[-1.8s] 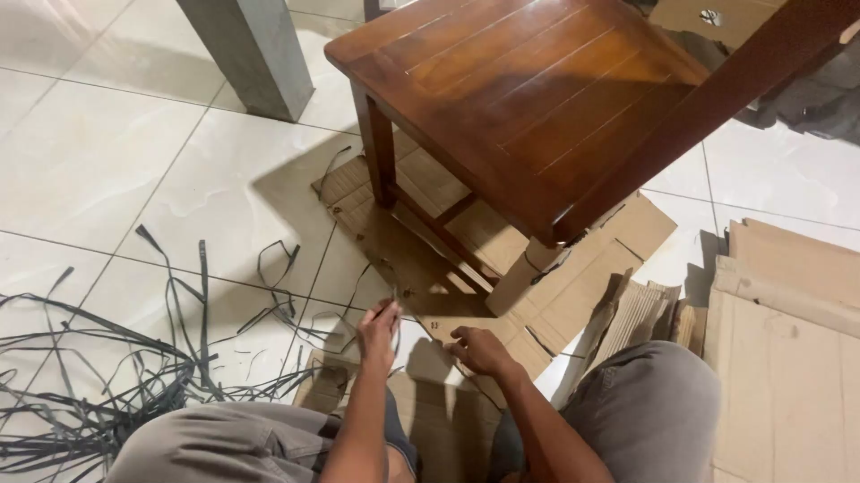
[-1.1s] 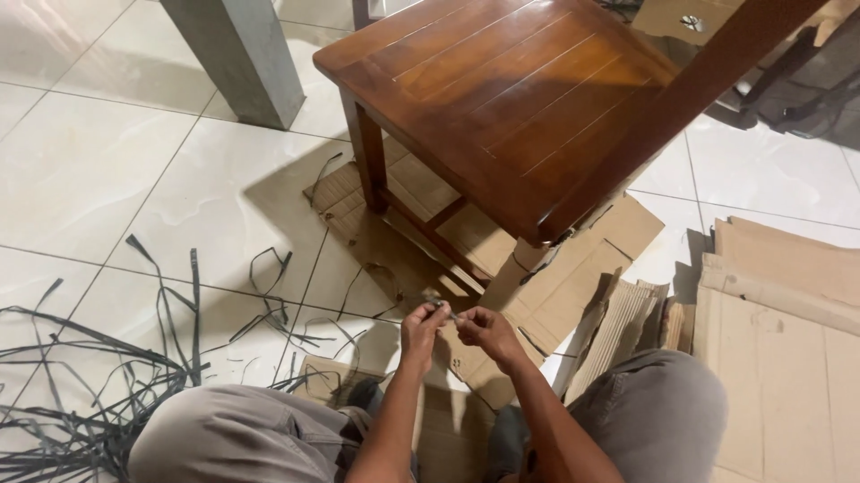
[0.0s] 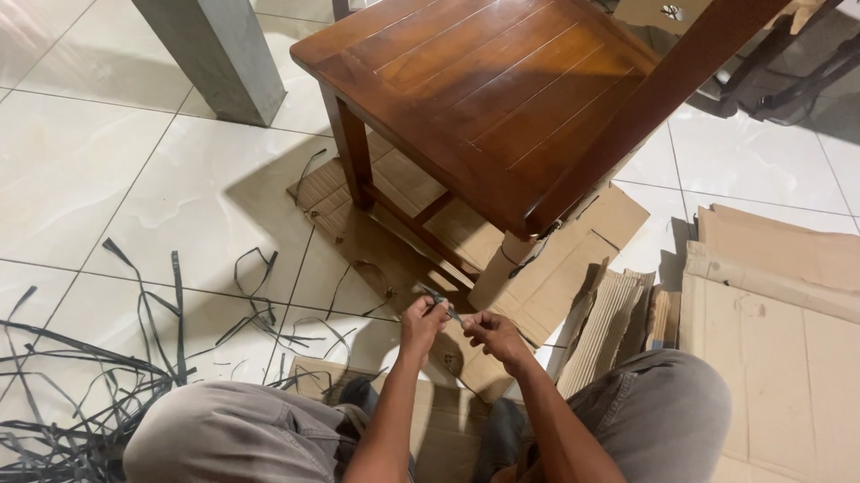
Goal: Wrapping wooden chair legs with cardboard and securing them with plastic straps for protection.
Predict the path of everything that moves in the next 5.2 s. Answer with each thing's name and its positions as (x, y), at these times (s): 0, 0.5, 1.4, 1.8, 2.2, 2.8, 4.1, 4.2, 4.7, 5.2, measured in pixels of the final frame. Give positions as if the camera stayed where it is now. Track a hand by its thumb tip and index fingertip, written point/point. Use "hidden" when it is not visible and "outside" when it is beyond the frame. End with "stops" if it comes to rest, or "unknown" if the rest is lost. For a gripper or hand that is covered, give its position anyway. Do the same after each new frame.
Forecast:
black plastic strap: (443, 305) (453, 320) (461, 328) (458, 328) (462, 328) (467, 322) (524, 320) (521, 314) (536, 301) (537, 301)
thin black plastic strap strip: hidden hidden hidden hidden hidden hidden (397, 306) (404, 304) (478, 290) (478, 290)
left hand: (445, 304)/(441, 305) (442, 302)/(439, 304) (455, 311)/(452, 306) (460, 313)/(456, 314) (462, 318)/(458, 314) (454, 316)/(456, 316) (442, 311)/(436, 298) (457, 298)/(453, 288) (480, 251)/(495, 233) (486, 258)/(488, 259)
right hand: (464, 328)/(469, 331) (466, 338)/(470, 332) (461, 322)/(464, 327) (461, 320)/(464, 328) (464, 317)/(465, 325) (475, 316)/(474, 322) (558, 284)/(554, 285) (542, 269)/(537, 276) (521, 248)/(521, 255) (511, 246)/(518, 256)

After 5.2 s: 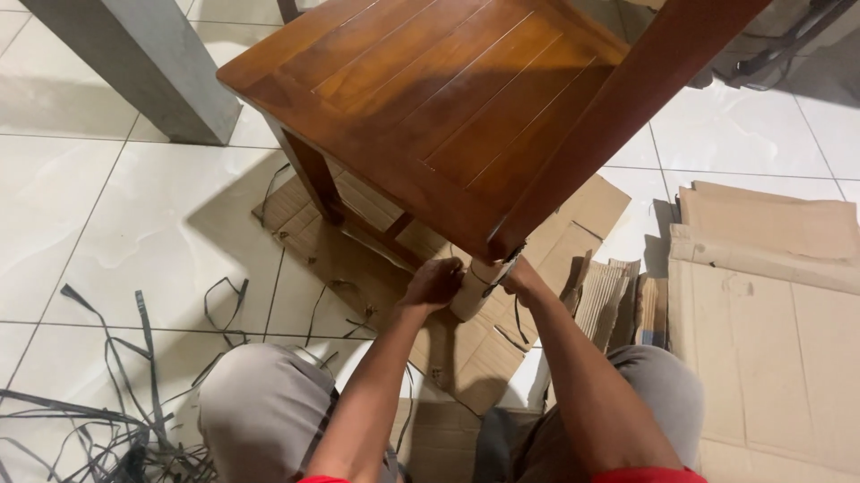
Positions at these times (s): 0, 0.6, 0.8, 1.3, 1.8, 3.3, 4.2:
black plastic strap: (517, 314) (512, 331) (504, 312) (483, 313) (471, 319) (477, 324) (485, 309)
left hand: (461, 272)/(463, 272) (446, 294)/(442, 293) (448, 299)/(447, 300) (462, 310)/(466, 306) (468, 314)/(467, 314) (473, 327)/(476, 327) (472, 314)/(474, 316)
right hand: (485, 260)/(493, 270) (496, 283)/(494, 289) (498, 290)/(497, 297) (493, 307)/(489, 312) (474, 330)/(472, 329) (490, 337)/(481, 330) (506, 309)/(502, 316)

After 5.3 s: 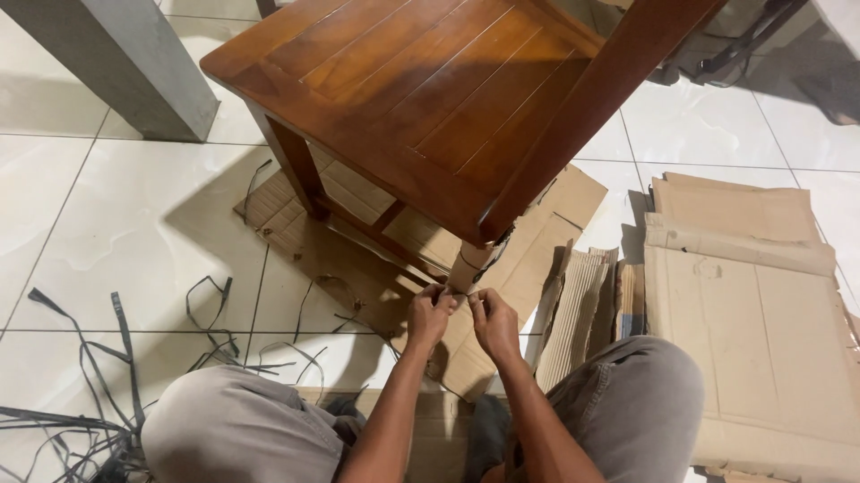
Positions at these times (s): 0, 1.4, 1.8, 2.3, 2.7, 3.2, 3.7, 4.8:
left hand: (450, 295)/(455, 298) (460, 293)/(456, 295) (465, 305)/(466, 301) (461, 306)/(459, 301) (445, 298)/(447, 304) (454, 314)/(467, 312) (455, 307)/(457, 302) (446, 305)/(453, 309)
right hand: (472, 303)/(470, 303) (466, 301)/(467, 309) (466, 301)/(465, 306) (469, 302)/(469, 304) (483, 293)/(489, 304) (501, 280)/(499, 287) (501, 272)/(499, 277) (473, 300)/(472, 303)

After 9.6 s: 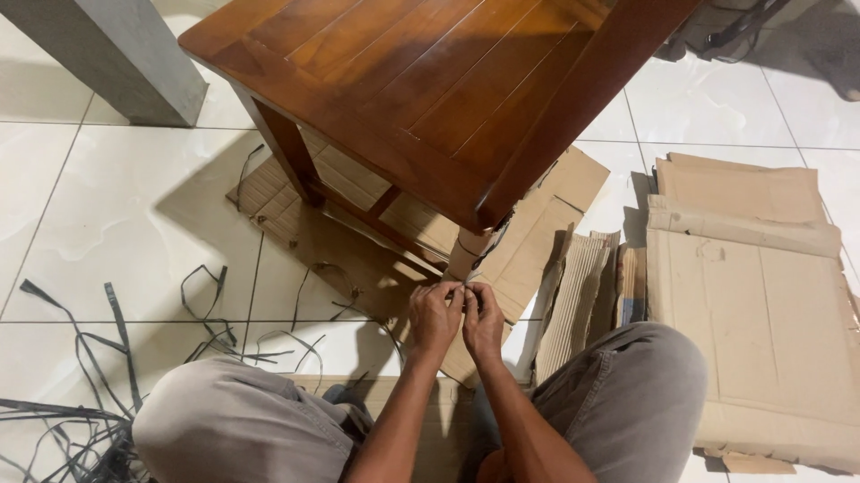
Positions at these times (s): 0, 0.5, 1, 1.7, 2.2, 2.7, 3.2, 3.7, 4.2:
left hand: (460, 290)/(461, 287) (460, 287)/(456, 291) (454, 286)/(448, 291) (454, 285)/(453, 286) (454, 286)/(452, 285) (454, 290)/(455, 289) (453, 281)/(447, 264) (451, 276)/(449, 257) (435, 276)/(435, 260)
right hand: (470, 292)/(464, 286) (468, 295)/(468, 286) (484, 287)/(488, 282) (492, 288)/(492, 287) (489, 292)/(490, 297) (498, 284)/(497, 291) (487, 275)/(499, 257) (465, 278)/(484, 250) (461, 277)/(483, 253)

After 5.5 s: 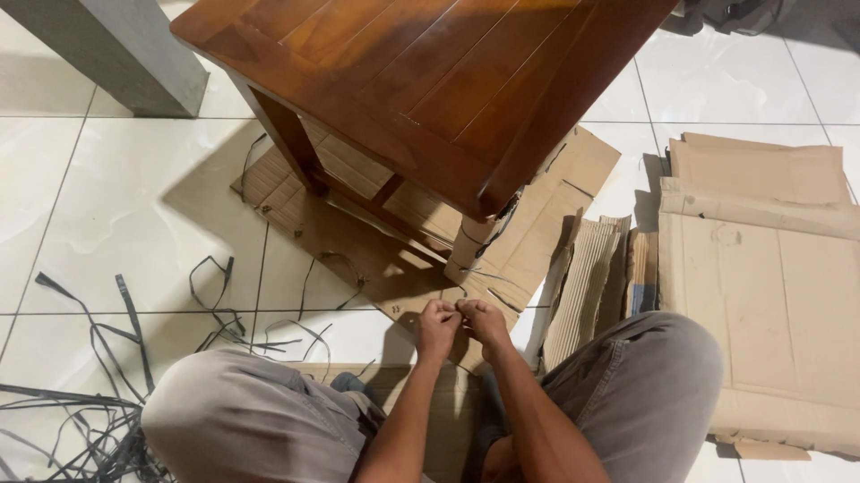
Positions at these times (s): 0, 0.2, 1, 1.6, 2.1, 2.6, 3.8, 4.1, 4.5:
thin black plastic strap strip: (454, 294) (460, 304) (433, 259) (425, 256) (430, 262) (442, 281) (461, 290) stops
left hand: (459, 313)/(454, 308) (466, 316)/(460, 313) (432, 282)/(433, 278) (427, 293)/(428, 277) (426, 269)/(438, 265) (430, 290)/(424, 301) (457, 302)/(457, 300) (460, 304)/(458, 303) (451, 308)/(454, 302)
right hand: (459, 301)/(459, 306) (473, 295)/(476, 301) (486, 254)/(482, 257) (490, 261)/(489, 264) (478, 261)/(479, 261) (487, 271)/(489, 272) (461, 319)/(455, 319) (461, 323)/(455, 321) (465, 292)/(464, 284)

